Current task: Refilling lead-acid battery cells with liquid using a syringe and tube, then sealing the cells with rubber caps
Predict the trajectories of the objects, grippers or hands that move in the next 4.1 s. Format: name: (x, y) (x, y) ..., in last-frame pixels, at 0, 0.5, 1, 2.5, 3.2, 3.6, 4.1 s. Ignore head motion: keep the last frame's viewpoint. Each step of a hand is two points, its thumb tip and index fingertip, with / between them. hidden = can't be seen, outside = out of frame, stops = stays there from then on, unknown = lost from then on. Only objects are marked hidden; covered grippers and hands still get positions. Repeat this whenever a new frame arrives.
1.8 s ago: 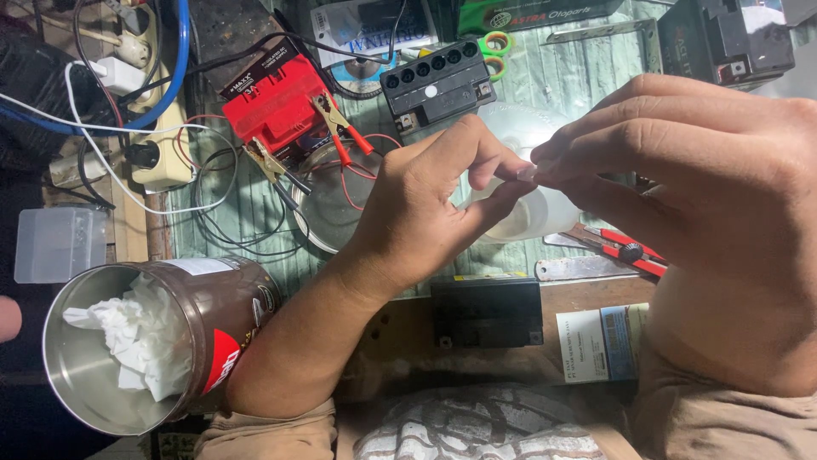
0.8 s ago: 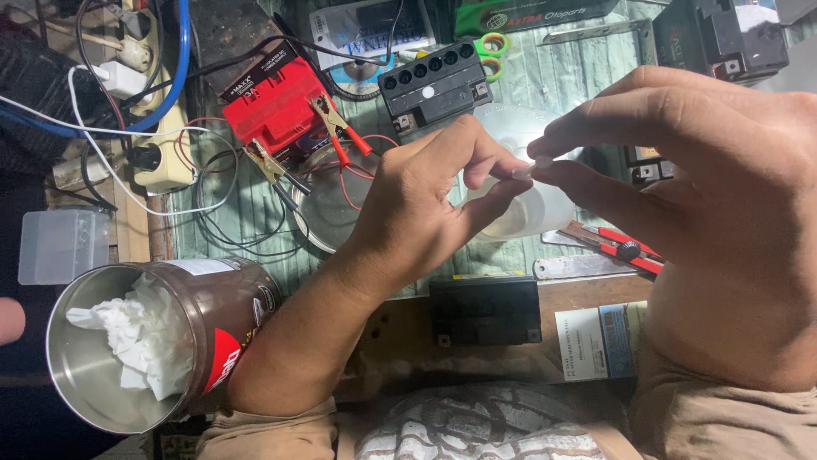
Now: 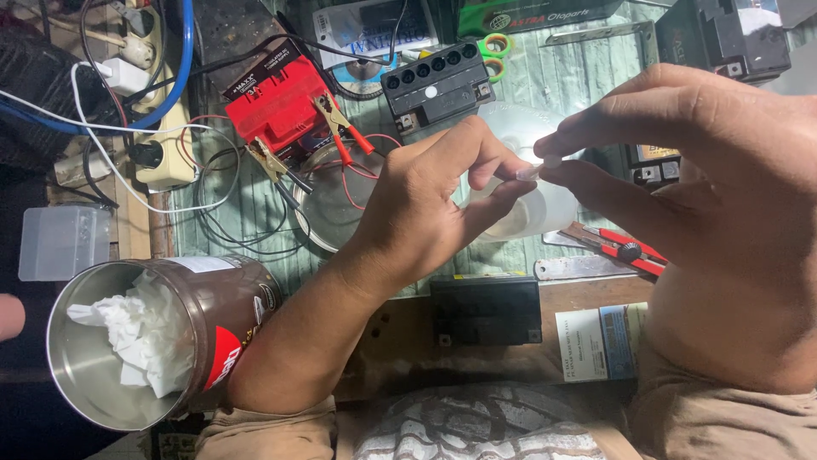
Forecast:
left hand: (531, 186)/(490, 186) (529, 186)/(475, 191) (528, 183)/(482, 191) (529, 186)/(473, 191) stops
right hand: (550, 175)/(538, 153) (556, 177)/(537, 154) (554, 176)/(543, 141) (557, 173)/(599, 132) (548, 154)/(594, 147) (556, 145)/(635, 123) (570, 139)/(623, 136)

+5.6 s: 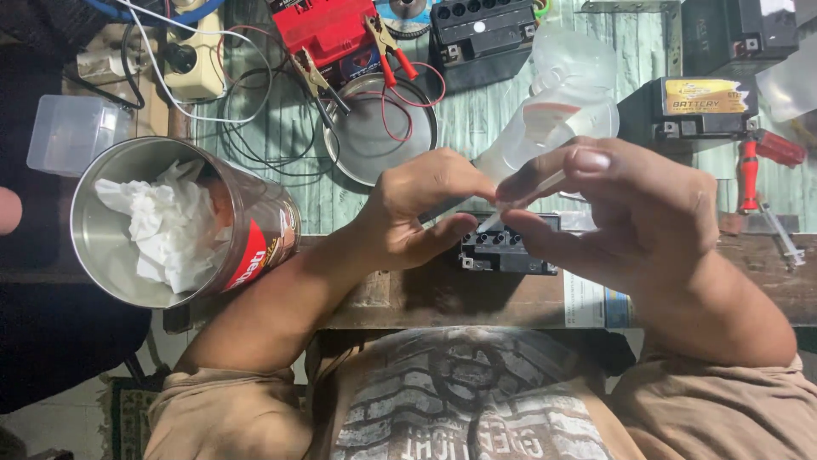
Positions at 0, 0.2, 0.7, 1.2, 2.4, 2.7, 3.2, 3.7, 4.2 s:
thin clear plastic syringe with white plunger: (511, 206) (504, 206) (502, 203) (494, 208) (490, 214) stops
left hand: (469, 223)/(497, 196) (470, 221)/(489, 202) (479, 226)/(488, 209) (480, 225)/(472, 219) (475, 222)/(486, 208) (478, 225)/(479, 217) stops
right hand: (513, 229)/(574, 151) (507, 226)/(565, 154) (497, 221)/(545, 165) (498, 226)/(529, 163) (492, 231)/(505, 180) (480, 220)/(484, 186) (483, 220)/(485, 175) (485, 218)/(474, 191) (486, 220)/(476, 185)

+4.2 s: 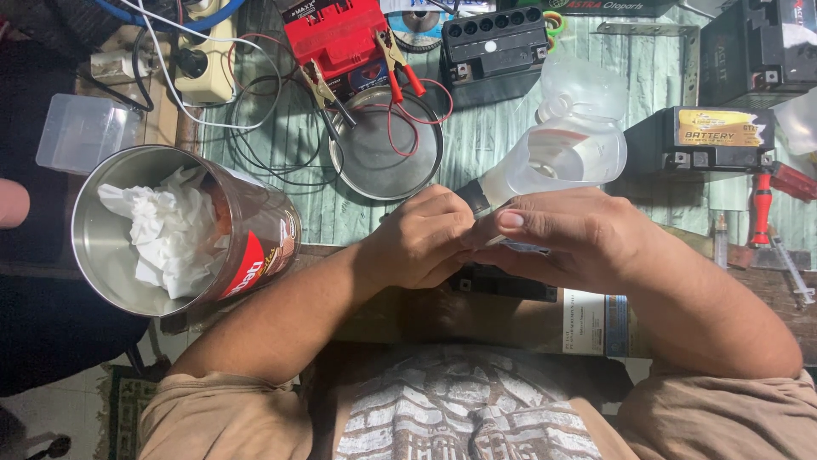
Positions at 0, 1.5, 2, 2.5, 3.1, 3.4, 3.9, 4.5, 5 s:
thin clear plastic syringe with white plunger: (492, 241) (482, 244) hidden hidden hidden hidden hidden hidden (471, 255)
left hand: (473, 246)/(479, 241) (474, 250)/(482, 240) (476, 250)/(482, 240) (474, 248)/(480, 242) (477, 249)/(483, 241) (479, 248)/(480, 242) (475, 250)/(479, 245) (474, 252)/(475, 246) (470, 266)/(481, 242)
right hand: (483, 246)/(474, 215) (479, 247)/(477, 228) (484, 248)/(477, 231) (485, 253)/(478, 237) (480, 249)/(474, 242) (479, 253)/(467, 245) (479, 255)/(472, 250) (481, 253)/(466, 255) (485, 256)/(475, 248)

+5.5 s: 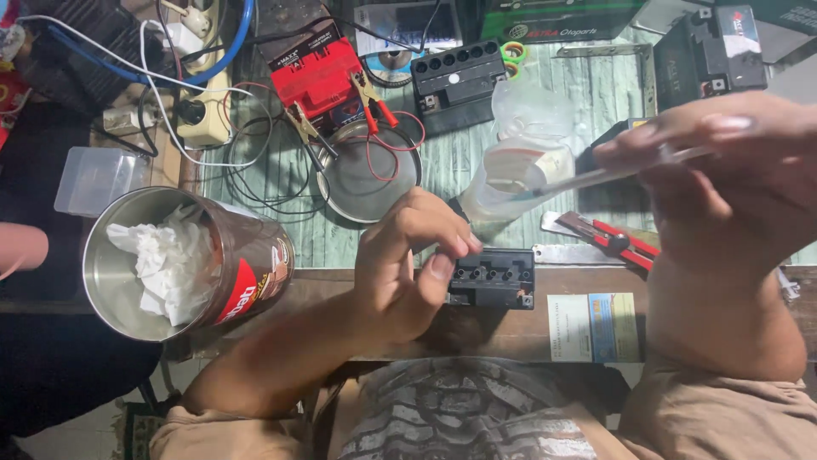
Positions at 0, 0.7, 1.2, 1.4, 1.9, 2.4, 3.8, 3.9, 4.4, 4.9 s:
thin clear plastic syringe with white plunger: (590, 180) (546, 124) (530, 125) (528, 131) (535, 133) stops
left hand: (443, 249)/(456, 252) (553, 145)/(532, 96) (541, 148)/(525, 106) (539, 150)/(525, 109) (521, 148)/(516, 119) (539, 148)/(519, 118) (540, 146)/(516, 125) stops
right hand: (653, 158)/(711, 131) (536, 131)/(560, 119) (526, 142)/(537, 126) (528, 138)/(538, 125) (526, 139)/(538, 121) (531, 137)/(546, 119) (539, 131)/(566, 115) (539, 129)/(566, 114) (542, 135)/(577, 111) (540, 133)/(581, 113)

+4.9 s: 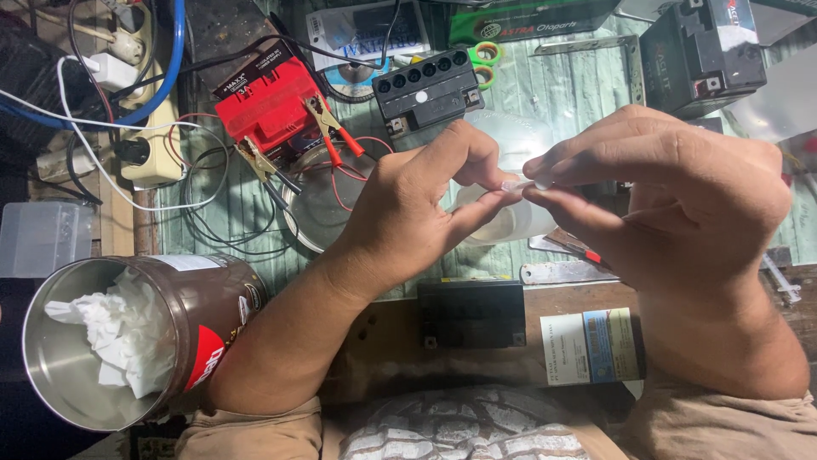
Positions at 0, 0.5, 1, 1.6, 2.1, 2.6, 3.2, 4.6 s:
thin clear plastic syringe with white plunger: (514, 185) (515, 188) (516, 188) (518, 187) (519, 189) (523, 200) (565, 398) (454, 350)
left hand: (518, 196)/(489, 176) (518, 198)/(492, 176) (515, 198)/(489, 176) (517, 197)/(492, 178) (516, 198)/(490, 179) (524, 209)/(494, 189) (536, 394)/(534, 397) (440, 353)/(421, 345)
right hand: (514, 192)/(559, 171) (525, 188)/(565, 174) (533, 190)/(574, 185) (547, 184)/(597, 193) (557, 189)/(615, 200) (550, 230)/(599, 207) (713, 455)/(568, 355) (502, 377)/(461, 343)

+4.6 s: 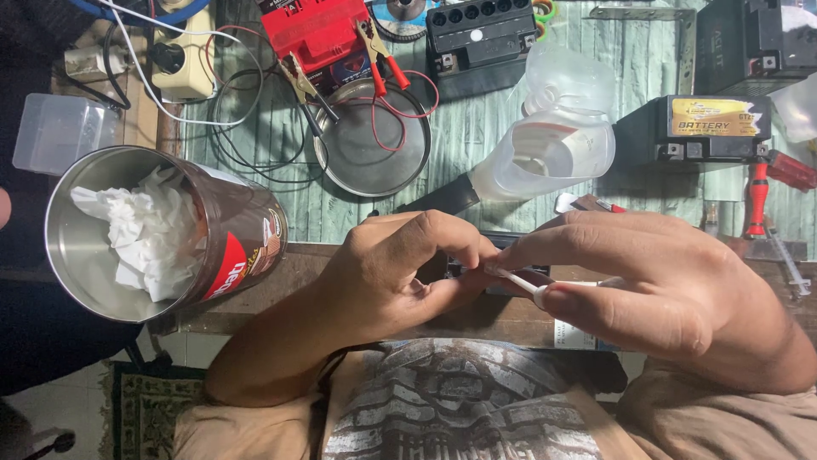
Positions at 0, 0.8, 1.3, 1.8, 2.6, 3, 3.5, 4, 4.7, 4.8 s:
thin clear plastic syringe with white plunger: (500, 271) (497, 265) (494, 263) (492, 264) (488, 256) (486, 254) (489, 259) stops
left hand: (485, 274)/(473, 256) (485, 270)/(476, 253) (486, 269)/(474, 249) (485, 268)/(471, 251) (480, 270)/(473, 237) (482, 267)/(460, 232) (479, 270)/(496, 250) (479, 260)/(494, 253) stops
right hand: (551, 296)/(502, 271) (531, 292)/(526, 267) (525, 283)/(515, 257) (527, 280)/(504, 259) (503, 273)/(494, 255) (504, 263)/(512, 251) (509, 267)/(515, 255) (510, 261)/(516, 255) (510, 260)/(524, 260) (511, 262)/(524, 262)

